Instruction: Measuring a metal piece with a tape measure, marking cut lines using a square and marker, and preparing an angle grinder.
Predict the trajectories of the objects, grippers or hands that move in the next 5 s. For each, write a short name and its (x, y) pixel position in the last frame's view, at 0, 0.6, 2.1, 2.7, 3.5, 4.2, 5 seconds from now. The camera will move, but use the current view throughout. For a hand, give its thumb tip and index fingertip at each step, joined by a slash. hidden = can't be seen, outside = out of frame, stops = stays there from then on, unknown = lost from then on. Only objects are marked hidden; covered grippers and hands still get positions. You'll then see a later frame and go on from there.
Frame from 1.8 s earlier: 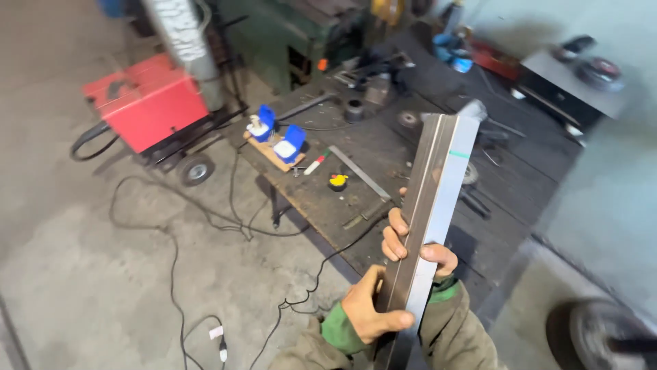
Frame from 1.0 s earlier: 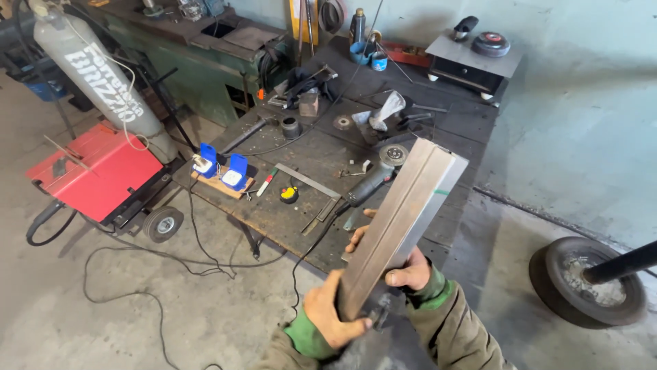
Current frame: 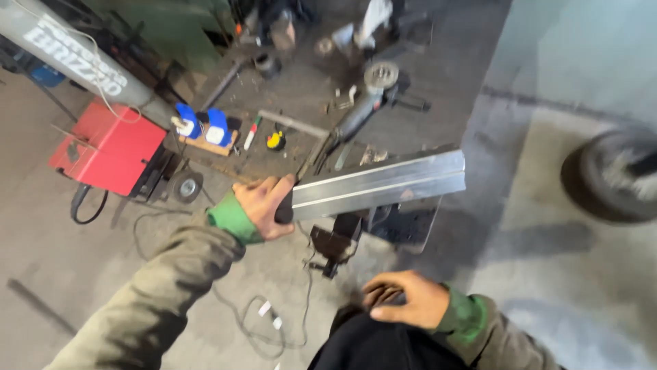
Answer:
pair of square steel tubes: (370, 187) (351, 232) (373, 250) (378, 251) (383, 249) stops
steel vise handle: (320, 268) (320, 268) (327, 272) (329, 274) (308, 247) stops
left hand: (287, 224)/(291, 175) (285, 200)/(306, 177) (298, 220)/(317, 198) (306, 224)/(325, 197) (304, 219)/(323, 196) stops
right hand: (377, 312)/(364, 290) (326, 299)/(333, 293) (325, 269)/(352, 267) (286, 244)/(290, 242) (279, 235)/(284, 243) (383, 203)/(407, 166) (290, 262)/(293, 262)

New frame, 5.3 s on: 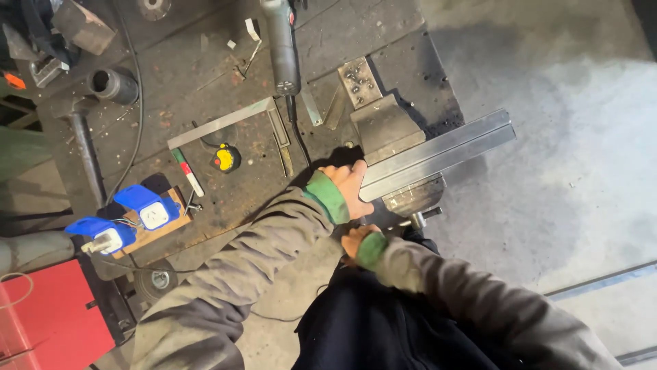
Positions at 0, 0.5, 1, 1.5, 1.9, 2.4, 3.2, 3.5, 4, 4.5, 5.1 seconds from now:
pair of square steel tubes: (436, 156) (435, 160) (384, 181) stops
steel try square: (231, 118) (231, 118) (231, 118) (231, 118) (230, 122) (233, 112) (524, 138) (523, 92) (583, 58) (530, 120) (508, 167)
red and white marker with green tip: (190, 176) (190, 176) (190, 176) (181, 162) (164, 215) (144, 278) (453, 172) (443, 188) (454, 197) (440, 230) (436, 227)
green marker cap: (179, 156) (179, 156) (179, 156) (178, 158) (154, 202) (122, 271) (444, 150) (407, 158) (444, 180) (427, 212) (397, 201)
steel vise handle: (402, 224) (407, 227) (416, 222) (407, 230) stops
left hand: (370, 208)/(354, 174) (370, 206)/(355, 176) (371, 213)/(360, 168) (194, 174)/(179, 172) (173, 213)/(160, 208) (157, 273)/(148, 269) (454, 174)/(430, 162) (428, 190)/(400, 170) (457, 209)/(464, 194) (447, 234)/(446, 212) (433, 231)/(410, 204)
right hand: (343, 267)/(350, 243) (343, 270)/(351, 261) (371, 274)/(384, 265) (358, 216)/(348, 207) (273, 130)/(275, 104) (259, 86)/(265, 62) (543, 109)/(507, 91) (574, 41)/(553, 31) (608, 117)/(601, 99) (576, 51)/(542, 38) (506, 106)/(485, 104)

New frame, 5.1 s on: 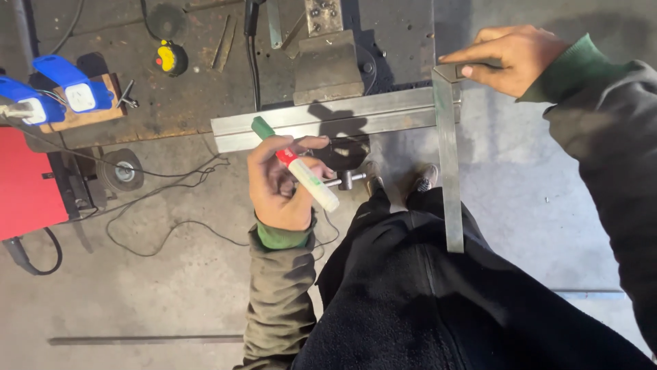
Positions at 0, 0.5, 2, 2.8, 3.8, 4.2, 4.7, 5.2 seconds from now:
steel try square: (448, 144) (442, 140) (444, 124) (442, 147) (446, 87) (456, 101) stops
red and white marker with green tip: (303, 173) (295, 166) outside (379, 84) (411, 139) (428, 57) stops
green marker cap: (263, 128) (331, 117) outside hidden hidden hidden hidden hidden
left hand: (313, 179)/(288, 140) (307, 154)/(321, 127) outside (411, 82)/(401, 57) (398, 141)/(387, 148) (433, 62)/(429, 55) (429, 56)/(423, 53) (433, 58)/(427, 57)
right hand: (472, 73)/(450, 63) (452, 84)/(440, 68) (443, 75)/(459, 49) (448, 97)/(445, 64) (457, 102)/(455, 71) (456, 103)/(451, 76) stops

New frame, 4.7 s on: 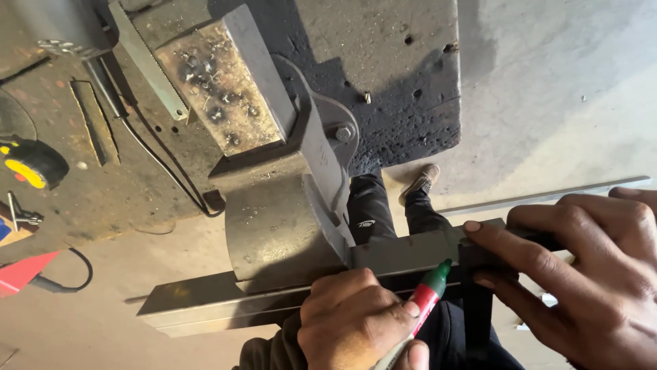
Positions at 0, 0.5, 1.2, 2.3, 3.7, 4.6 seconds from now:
steel try square: (476, 308) (479, 306) (476, 311) (472, 294) (466, 311) (471, 299)
red and white marker with green tip: (419, 310) (424, 306) (423, 317) (390, 350) (367, 345) (410, 242)
left hand: (432, 329)/(420, 314) (441, 327)/(428, 311) (431, 334)/(429, 320) (417, 329)/(411, 337) (387, 333)/(388, 340) (449, 247)/(442, 250)
right hand: (488, 278)/(480, 234) (486, 276)/(474, 234) (491, 280)/(478, 235) (482, 254)/(483, 208) (467, 256)/(467, 216) (480, 270)/(479, 226)

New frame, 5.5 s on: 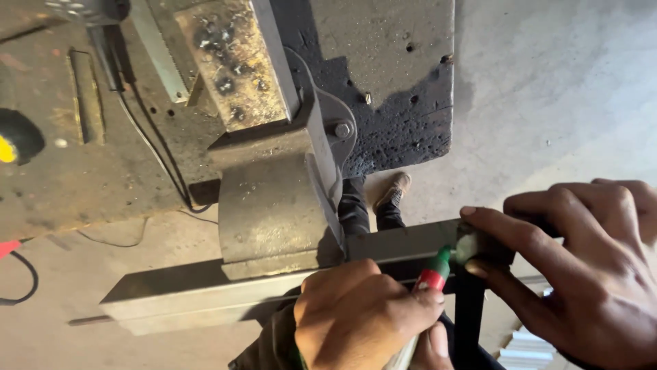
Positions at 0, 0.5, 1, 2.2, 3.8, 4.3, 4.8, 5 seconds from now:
steel try square: (468, 298) (457, 295) (437, 251) (417, 221) outside outside (69, 368) (56, 369)
red and white marker with green tip: (426, 293) (436, 341) (435, 349) (412, 336) outside outside outside outside
green marker cap: hidden hidden hidden hidden hidden hidden (287, 302) (267, 200)
left hand: (450, 304)/(441, 313) (467, 336)/(477, 324) outside outside outside outside outside outside
right hand: (479, 277)/(476, 220) (485, 269)/(477, 220) (471, 252)/(475, 215) (460, 254)/(465, 228) outside unknown

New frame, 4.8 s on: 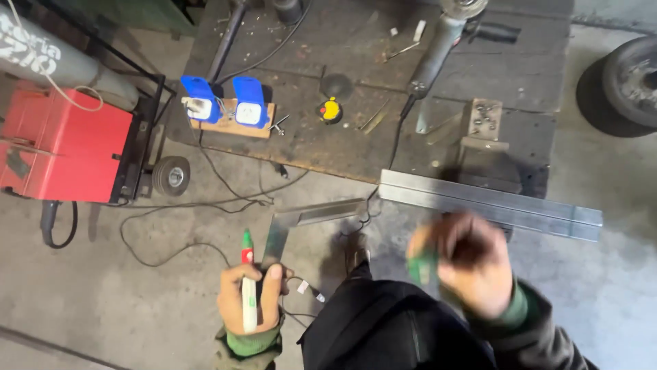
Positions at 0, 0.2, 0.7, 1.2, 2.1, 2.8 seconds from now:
steel try square: (279, 228) (283, 219) (306, 92) (312, 71) (299, 94) (299, 94)
red and white marker with green tip: (248, 285) (244, 269) (295, 127) (305, 94) (345, 208) (329, 85)
green marker cap: (422, 267) (421, 207) (408, 220) (433, 234) (396, 200) (313, 70)
left hand: (275, 276)/(256, 281) (265, 259)/(246, 260) (297, 126)/(282, 113) (319, 89)/(310, 77) (355, 191)/(366, 185) (431, 74)/(404, 58)
right hand: (442, 275)/(444, 262) (411, 216)/(407, 194) (396, 226)/(393, 210) (427, 223)/(426, 215) (403, 198)/(410, 180) outside

